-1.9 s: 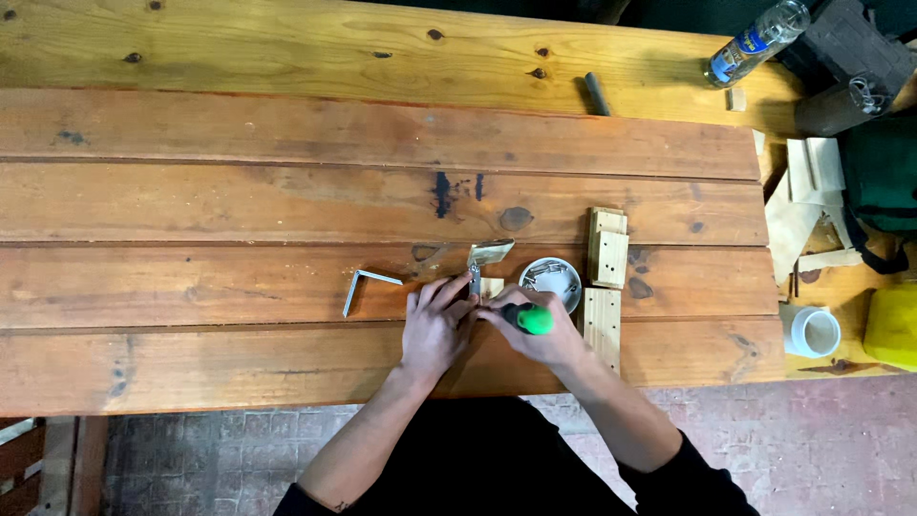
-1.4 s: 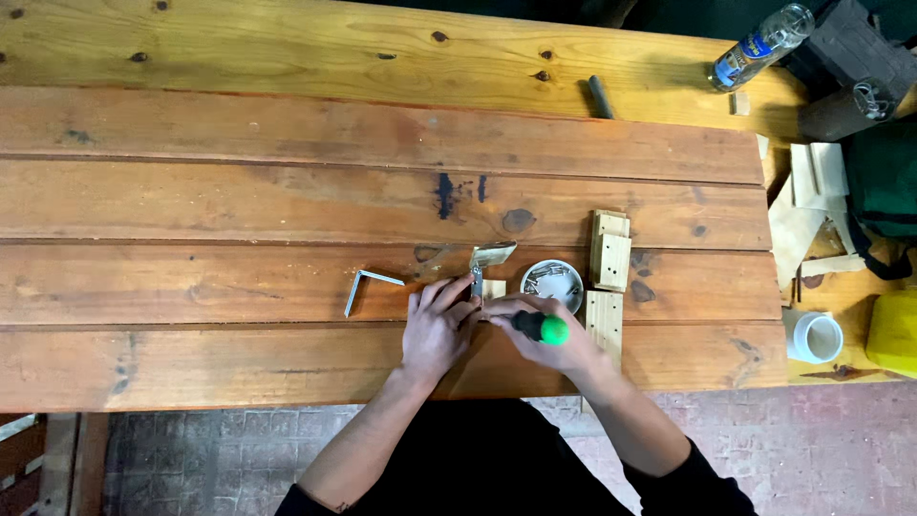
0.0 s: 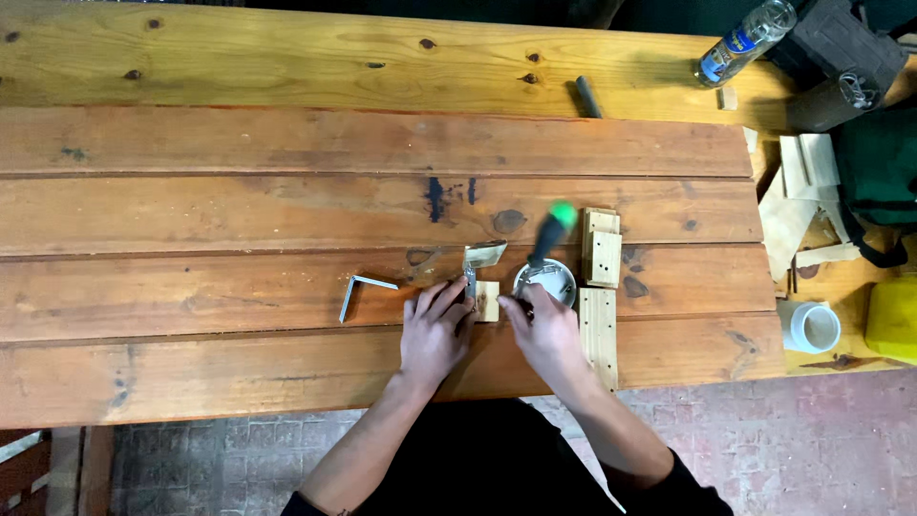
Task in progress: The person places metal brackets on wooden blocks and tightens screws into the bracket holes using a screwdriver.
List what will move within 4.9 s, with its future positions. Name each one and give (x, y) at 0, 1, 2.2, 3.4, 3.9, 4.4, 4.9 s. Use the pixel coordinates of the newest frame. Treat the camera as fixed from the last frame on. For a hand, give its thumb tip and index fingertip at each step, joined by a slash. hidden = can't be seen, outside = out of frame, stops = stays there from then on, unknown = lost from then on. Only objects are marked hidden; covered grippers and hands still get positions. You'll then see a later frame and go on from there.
green and black screwdriver: (542, 249) (510, 270) (510, 270) (510, 270) (510, 270) (501, 285) (561, 282)
left hand: (474, 312)/(473, 303) (476, 310)/(480, 302) (495, 317)/(473, 304) (465, 299)/(465, 294) (465, 297)/(464, 287) stops
right hand: (503, 300)/(519, 305) (539, 300)/(539, 303) (539, 285)/(540, 283) (470, 286)/(469, 283) (473, 284)/(479, 281) (496, 325)/(507, 322) (509, 288)/(510, 284)

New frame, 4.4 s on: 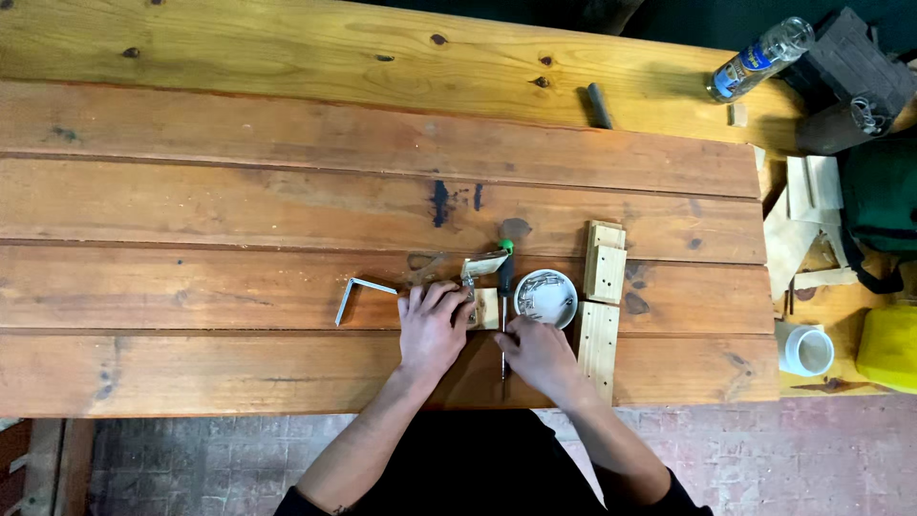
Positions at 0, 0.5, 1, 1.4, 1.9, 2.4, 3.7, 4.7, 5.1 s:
green and black screwdriver: (504, 298) (568, 303) (538, 318) (525, 321) (525, 322) (526, 317) (516, 308) (509, 318) (504, 314)
right hand: (496, 336)/(506, 333) (512, 302)/(513, 297) (492, 307)/(492, 302) (483, 305)/(492, 304) (491, 309)/(482, 307) (480, 306)/(489, 302) (477, 309)/(477, 303) (481, 305)/(495, 312) (473, 302)/(488, 306)

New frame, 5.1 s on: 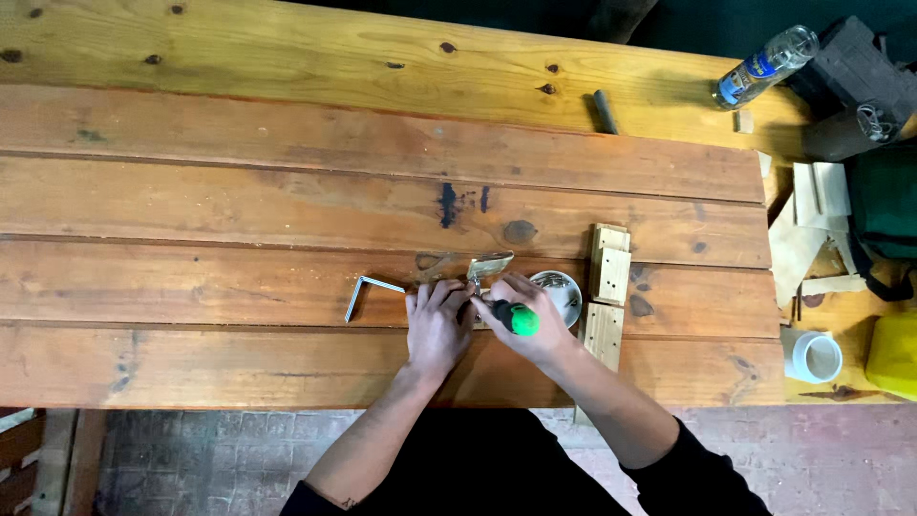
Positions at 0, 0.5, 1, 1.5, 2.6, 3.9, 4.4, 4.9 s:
green and black screwdriver: (509, 312) (552, 250) (507, 276) (516, 280) stops
L-shaped wood and bracket assembly: (483, 274) (483, 282) (484, 282) (483, 290) (453, 293) (320, 233) (327, 236) (327, 236)
left hand: (473, 305)/(473, 293) (478, 305)/(473, 293) (480, 301)/(473, 290) (480, 303)/(471, 293) (418, 320)/(411, 299) (322, 270)/(299, 240) (529, 321)/(530, 293) (623, 322)/(622, 279)
right hand: (477, 300)/(493, 304) (513, 307)/(528, 308) (509, 338)/(520, 317) (472, 282)/(472, 256) (494, 308)/(485, 285) (382, 252)/(373, 221) (546, 312)/(555, 292) (636, 315)/(652, 294)

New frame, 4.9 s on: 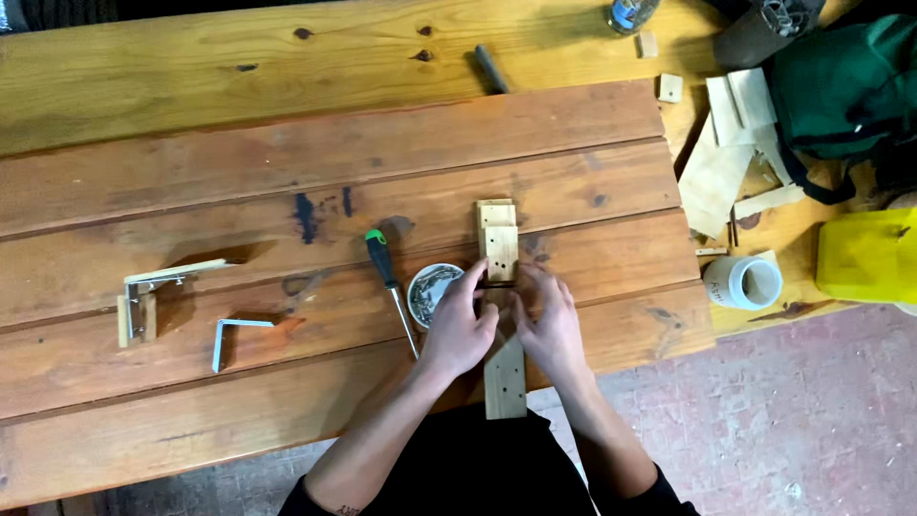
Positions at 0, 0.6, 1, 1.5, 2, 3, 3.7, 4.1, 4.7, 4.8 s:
short wooden block with holes: (500, 254) (500, 324) (496, 327) (409, 331) (326, 345) (366, 328) stops
long wooden block with holes: (503, 358) (501, 374) (496, 377) (406, 372) (302, 359) (277, 405) (277, 405) (277, 405) (320, 380) (318, 379)
metal L bracket: (225, 325) (225, 325) (225, 325) (225, 325) (225, 325) (232, 325) (220, 331) (293, 321) (333, 323) (332, 323)
left hand: (492, 308)/(488, 259) (481, 371)/(486, 342) (482, 376)/(484, 342) (399, 387)/(394, 346) (319, 393)/(308, 359) (227, 369)/(192, 367) (199, 358)/(193, 361) (286, 349)/(262, 323) (335, 375)/(321, 348) (334, 373)/(320, 347)
right hand: (510, 295)/(521, 269) (523, 365)/(527, 353) (517, 367)/(522, 352) (430, 372)/(423, 345) (338, 390)/(335, 356) (260, 335)/(250, 321) (243, 333)/(234, 326) (304, 311)/(303, 311) (321, 309)/(321, 306) (328, 314)/(320, 298)

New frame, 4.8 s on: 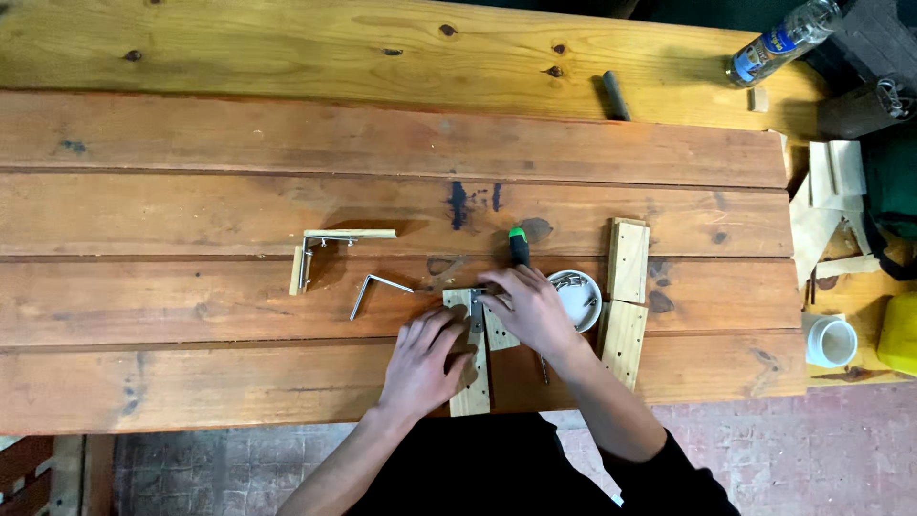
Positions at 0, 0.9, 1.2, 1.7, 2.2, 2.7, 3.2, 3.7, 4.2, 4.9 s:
green and black screwdriver: (521, 255) (521, 255) (521, 255) (521, 255) (521, 255) (526, 285) (587, 325) (563, 335) (551, 335) (558, 338)
long wooden block with holes: (467, 355) (486, 349) (485, 348) (482, 350) stops
metal L bracket: (476, 307) (493, 302) (493, 301) (489, 297) stops
left hand: (471, 353)/(466, 327) (478, 340)/(480, 317) (480, 336)/(479, 316) (478, 334)/(479, 320) (486, 324)/(487, 320) stops
right hand: (481, 297)/(481, 281) (564, 307)/(563, 308) (514, 317)/(510, 312) (491, 320)/(491, 321) (496, 323)/(504, 317) (532, 350)/(532, 342) (517, 328)/(523, 322) (500, 325)/(501, 322) (492, 327)/(495, 322) (505, 331)/(504, 327)

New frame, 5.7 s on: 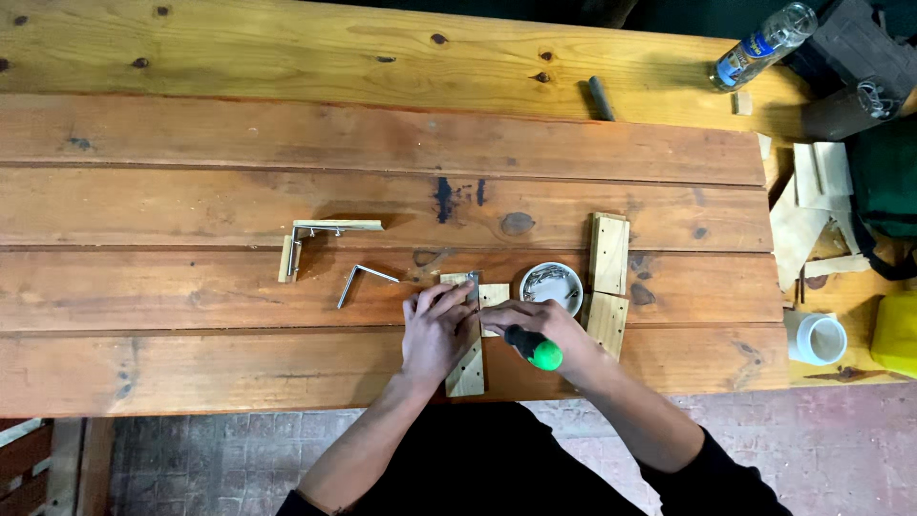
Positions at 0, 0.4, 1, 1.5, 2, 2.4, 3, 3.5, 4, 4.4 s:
green and black screwdriver: (521, 340) (520, 328) (510, 329) (525, 269) (516, 299) stops
right hand: (492, 326)/(484, 327) (482, 318)/(480, 319) (479, 317)/(481, 318) (512, 332)/(524, 329) (510, 350)/(525, 342) (542, 292)/(543, 293) (543, 290)/(550, 295) (544, 283)/(558, 285) (544, 284)/(547, 285) (550, 278)/(551, 283)

